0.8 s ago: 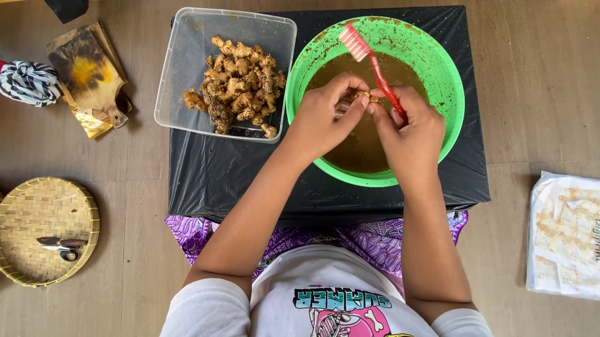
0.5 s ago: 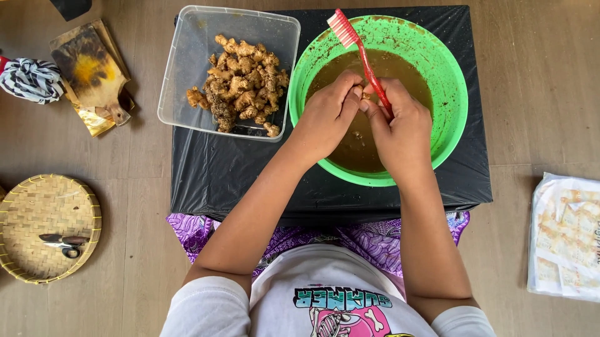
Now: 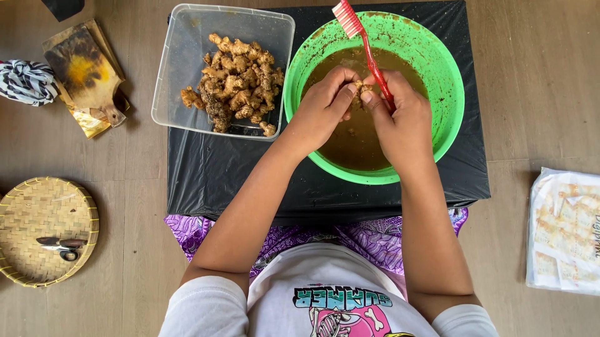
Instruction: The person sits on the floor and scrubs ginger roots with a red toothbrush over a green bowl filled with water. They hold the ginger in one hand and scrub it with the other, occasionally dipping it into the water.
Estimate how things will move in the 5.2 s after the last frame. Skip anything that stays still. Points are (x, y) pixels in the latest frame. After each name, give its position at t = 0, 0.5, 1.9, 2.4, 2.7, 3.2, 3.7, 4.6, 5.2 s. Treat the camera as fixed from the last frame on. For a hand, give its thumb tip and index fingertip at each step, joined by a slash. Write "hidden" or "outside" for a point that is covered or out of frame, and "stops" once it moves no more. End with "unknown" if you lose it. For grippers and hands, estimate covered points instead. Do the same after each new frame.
red toothbrush: (369, 55) (378, 55) (394, 80) (371, 93) (363, 94) (359, 90) (384, 82) (389, 75) (398, 88)
small ginger root piece: (362, 88) (365, 90) (356, 72) (347, 65) (344, 66) (345, 68) (353, 67) (356, 68) (358, 80)
left hand: (348, 88)/(358, 87) (358, 90)/(366, 83) (350, 78)/(354, 65) (350, 76)/(345, 69) (347, 77)/(342, 67) (348, 79)/(342, 69) (347, 77)/(345, 67) (350, 76)/(349, 63) (350, 95)/(352, 84)
right hand: (365, 95)/(366, 85) (374, 99)/(372, 91) (413, 111)/(401, 82) (389, 140)/(385, 97) (377, 145)/(378, 97) (366, 142)/(373, 93) (397, 135)/(395, 89) (399, 121)/(399, 79) (410, 130)/(410, 93)

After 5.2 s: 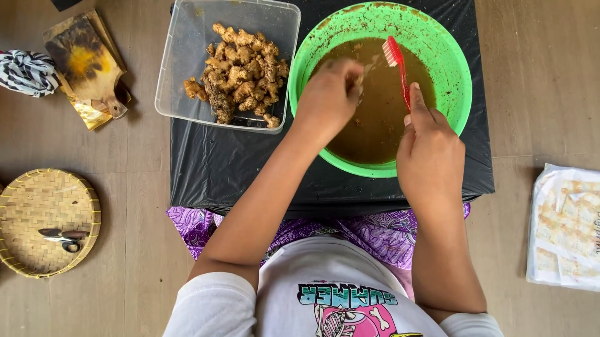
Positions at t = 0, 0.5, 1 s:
red toothbrush: (404, 83) (413, 82) (390, 92)
small ginger root piece: (362, 75) (365, 71) (364, 56)
left hand: (353, 90)/(355, 79) (362, 81)/(364, 59) (361, 71)/(355, 57)
right hand: (416, 127)/(416, 89) (426, 128)/(423, 89) (400, 137)/(402, 96)

